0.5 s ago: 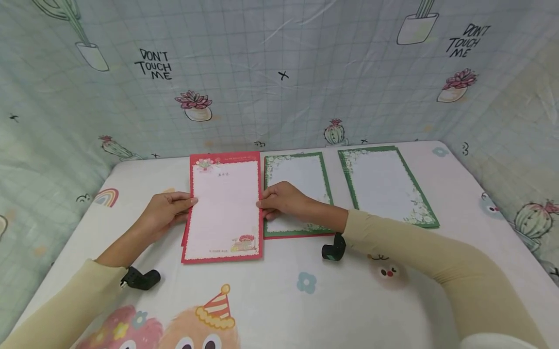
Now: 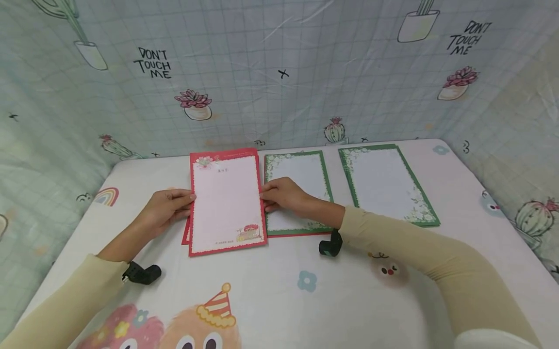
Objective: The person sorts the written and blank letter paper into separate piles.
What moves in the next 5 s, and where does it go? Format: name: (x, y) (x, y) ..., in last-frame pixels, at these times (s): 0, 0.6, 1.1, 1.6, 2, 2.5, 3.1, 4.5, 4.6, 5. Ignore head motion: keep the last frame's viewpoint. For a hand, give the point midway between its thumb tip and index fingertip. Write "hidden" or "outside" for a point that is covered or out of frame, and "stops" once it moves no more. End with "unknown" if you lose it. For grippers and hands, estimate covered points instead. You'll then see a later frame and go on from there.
left hand: (192, 196) (191, 190) (191, 187) (193, 187) (195, 189) (189, 188) (214, 191) (262, 182) stops
right hand: (257, 197) (256, 193) (255, 192) (257, 194) (256, 195) (258, 191) (287, 187) (332, 182) (329, 182) (326, 183)

